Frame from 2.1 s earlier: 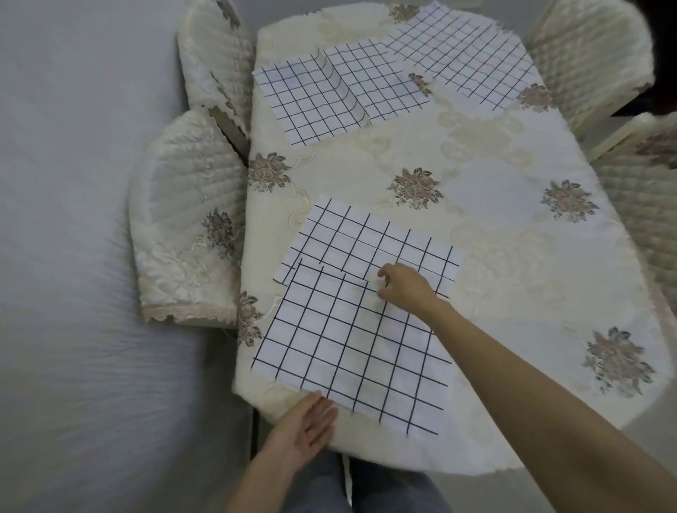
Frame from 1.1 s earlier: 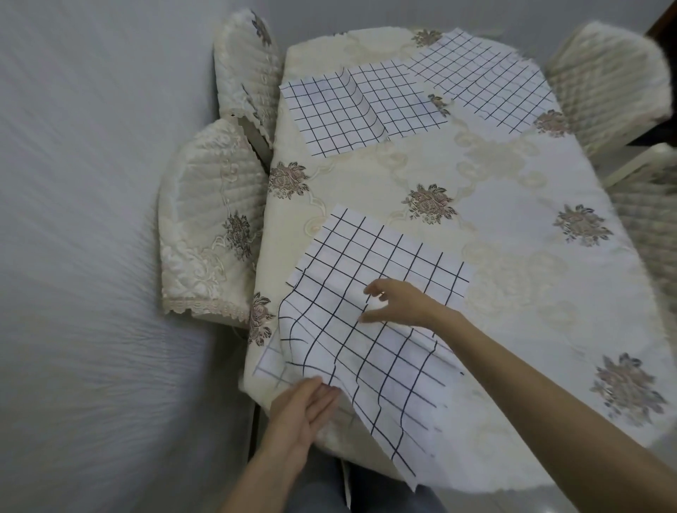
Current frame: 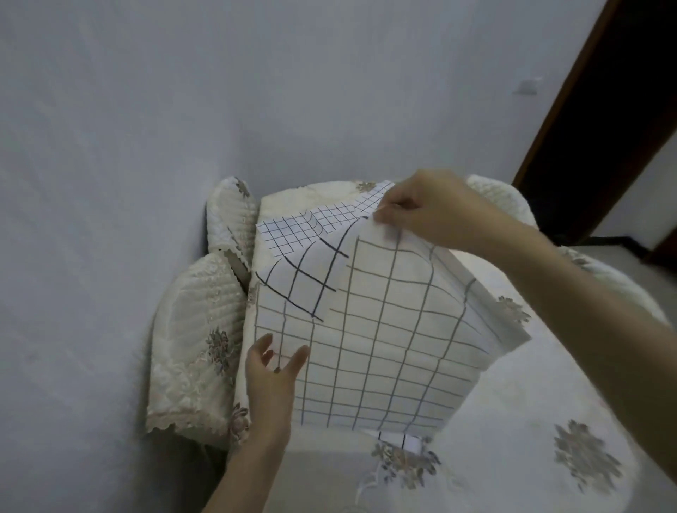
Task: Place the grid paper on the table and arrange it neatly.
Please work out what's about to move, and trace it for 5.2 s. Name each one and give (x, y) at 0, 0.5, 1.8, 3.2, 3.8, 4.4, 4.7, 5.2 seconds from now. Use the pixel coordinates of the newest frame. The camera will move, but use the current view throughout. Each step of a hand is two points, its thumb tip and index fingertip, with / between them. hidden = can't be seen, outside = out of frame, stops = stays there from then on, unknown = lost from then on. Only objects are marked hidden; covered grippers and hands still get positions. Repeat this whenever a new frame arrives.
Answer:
white grid paper: (379, 333) (394, 264) (392, 386) (403, 376) (395, 405) (410, 403) (396, 409) (412, 390)
left hand: (305, 347)/(272, 333) (338, 377)/(343, 369) (302, 365)/(295, 377) (345, 315)/(335, 326) (369, 331)/(346, 338) (403, 344)/(407, 369) (418, 343)/(407, 370) (424, 329)/(428, 334)
right hand: (376, 210)/(386, 229) (415, 102)/(424, 131) (497, 383)/(508, 409) (490, 350)/(509, 371) (457, 358)/(474, 378) (404, 342)/(406, 372) (417, 328)/(399, 368) (451, 364)/(431, 382)

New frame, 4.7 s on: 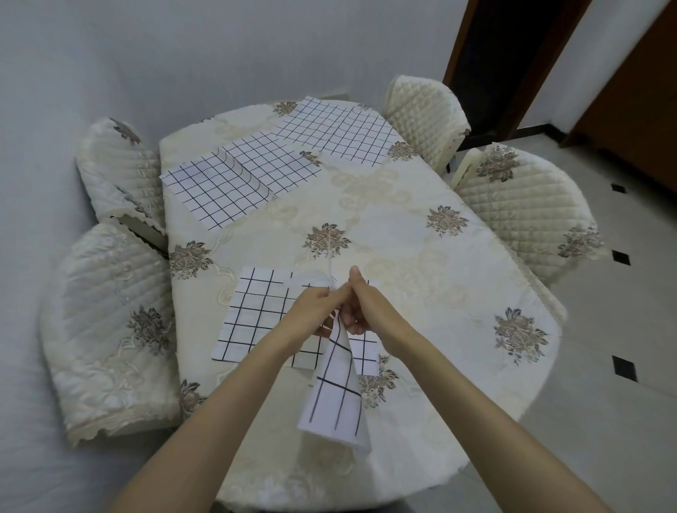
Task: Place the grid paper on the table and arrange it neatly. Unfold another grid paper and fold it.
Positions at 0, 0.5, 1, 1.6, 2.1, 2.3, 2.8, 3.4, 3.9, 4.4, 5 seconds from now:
white grid paper: (336, 360) (345, 342) (321, 358) (354, 375) (443, 309) (459, 283) (474, 281) stops
left hand: (355, 281)/(347, 311) (354, 268)/(362, 271) (277, 324)/(281, 326) (314, 348)/(306, 339) (396, 295)/(386, 290) (414, 273)/(405, 271) (426, 232)/(416, 238) (611, 184)/(625, 208) outside outside outside
right hand: (351, 265)/(339, 312) (395, 290)/(378, 311) (380, 333)/(372, 336) (410, 374)/(408, 365) (488, 301)/(487, 295) (497, 278)/(499, 273) (521, 232)/(522, 237) outside/(662, 224) outside outside outside

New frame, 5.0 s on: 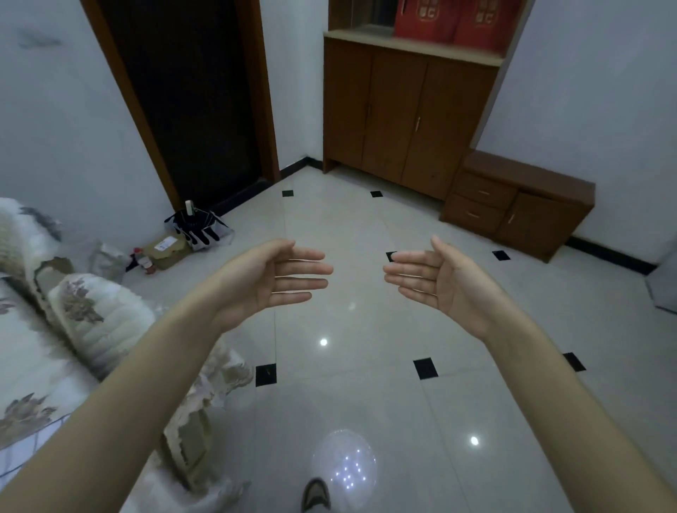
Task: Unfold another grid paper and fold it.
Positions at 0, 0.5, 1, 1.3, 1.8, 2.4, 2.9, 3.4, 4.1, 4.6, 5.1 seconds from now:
left hand: (295, 243)/(324, 260) (256, 183)/(276, 194) (252, 135)/(268, 143) (237, 129)/(253, 135) (201, 113)/(216, 118) (131, 104)/(145, 107) (88, 83)/(100, 88) (58, 90)/(72, 94) outside outside outside
right hand: (430, 239)/(391, 260) (351, 178)/(329, 192) (321, 122)/(307, 136) (298, 113)/(287, 128) (256, 96)/(246, 110) (180, 83)/(173, 96) (119, 59)/(117, 72) (86, 73)/(88, 86) outside outside outside

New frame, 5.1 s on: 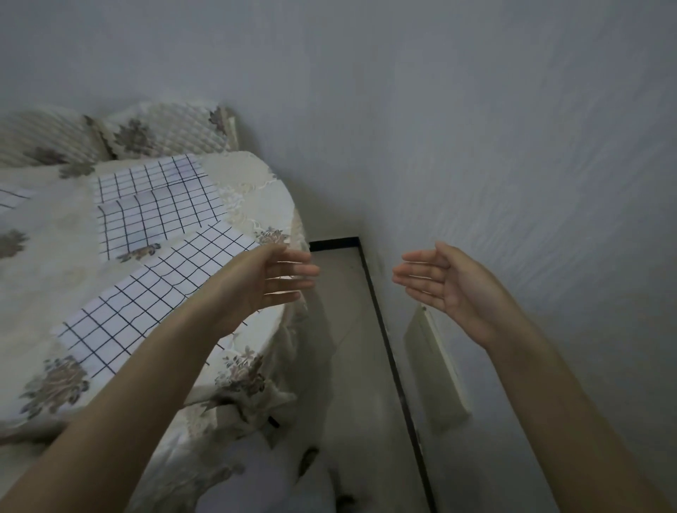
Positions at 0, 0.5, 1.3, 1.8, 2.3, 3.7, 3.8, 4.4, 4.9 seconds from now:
white grid paper: (164, 298) (164, 298) (164, 298) (164, 298) (164, 298) (164, 298) (191, 291) (192, 305) (168, 300)
left hand: (285, 247)/(312, 261) (261, 186)/(285, 195) (169, 160)/(191, 163) (147, 161)/(165, 165) (109, 225)/(128, 219) (201, 339)/(204, 340) (202, 347)/(204, 348) (164, 379)/(172, 396) (103, 371)/(98, 386)
right hand: (436, 247)/(402, 260) (380, 170)/(356, 186) (255, 119)/(245, 137) (208, 112)/(205, 129) (144, 146)/(149, 166) (111, 253)/(127, 259) (108, 261)/(119, 264) (114, 292)/(112, 280) (97, 269)/(96, 253)

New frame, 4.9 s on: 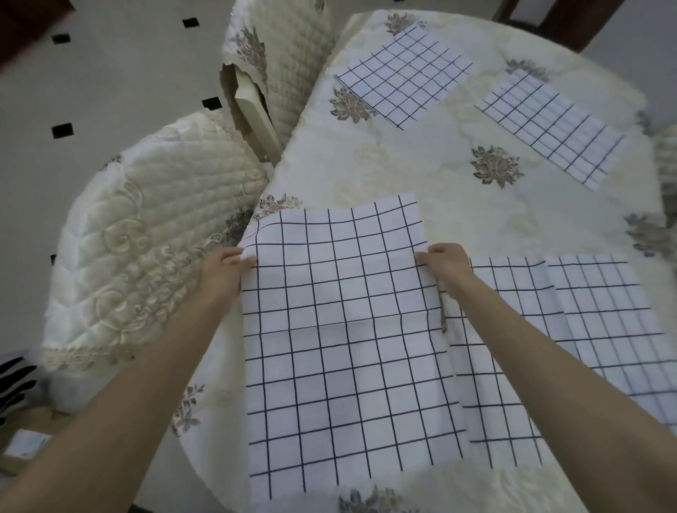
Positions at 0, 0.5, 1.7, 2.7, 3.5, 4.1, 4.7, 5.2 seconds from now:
white grid paper: (345, 328) (357, 311) (359, 343) (390, 447) (360, 373) (354, 346) (350, 328) (383, 306)
left hand: (255, 257)/(245, 252) (277, 230)/(276, 236) (267, 297)/(265, 295) (176, 468)/(188, 376) (285, 292)/(285, 294) (288, 268)/(291, 269) (311, 259)/(323, 257) (250, 273)/(287, 286)
right hand: (413, 256)/(432, 259) (444, 254)/(451, 263) (476, 309)/(474, 300) (634, 454)/(609, 430) (468, 313)/(474, 322) (466, 303)/(460, 302) (372, 277)/(371, 265) (402, 256)/(420, 286)

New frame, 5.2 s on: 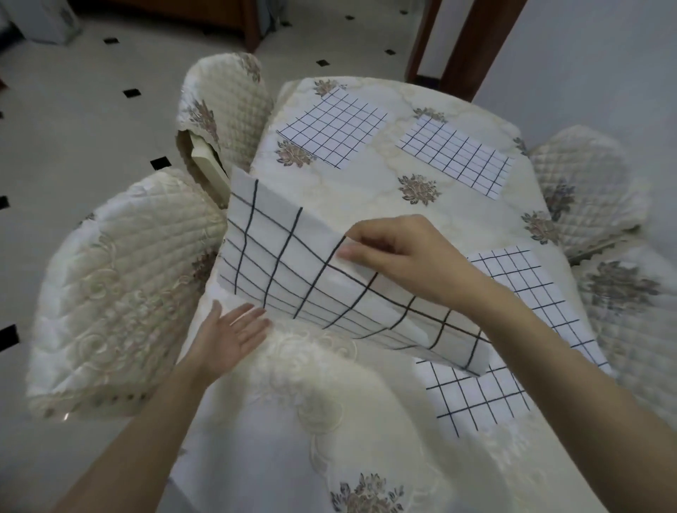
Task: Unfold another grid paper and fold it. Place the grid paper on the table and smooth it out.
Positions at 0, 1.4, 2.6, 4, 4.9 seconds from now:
white grid paper: (333, 291) (323, 344) (288, 330) (307, 336) (307, 336)
left hand: (223, 302)/(258, 309) (275, 337)/(269, 328) (247, 306)/(242, 297) (413, 405)/(438, 394) (424, 394)/(444, 392)
right hand: (337, 249)/(352, 266) (380, 350)/(380, 352) (345, 349)/(341, 364) (544, 418)/(531, 402) (495, 413)/(490, 411)

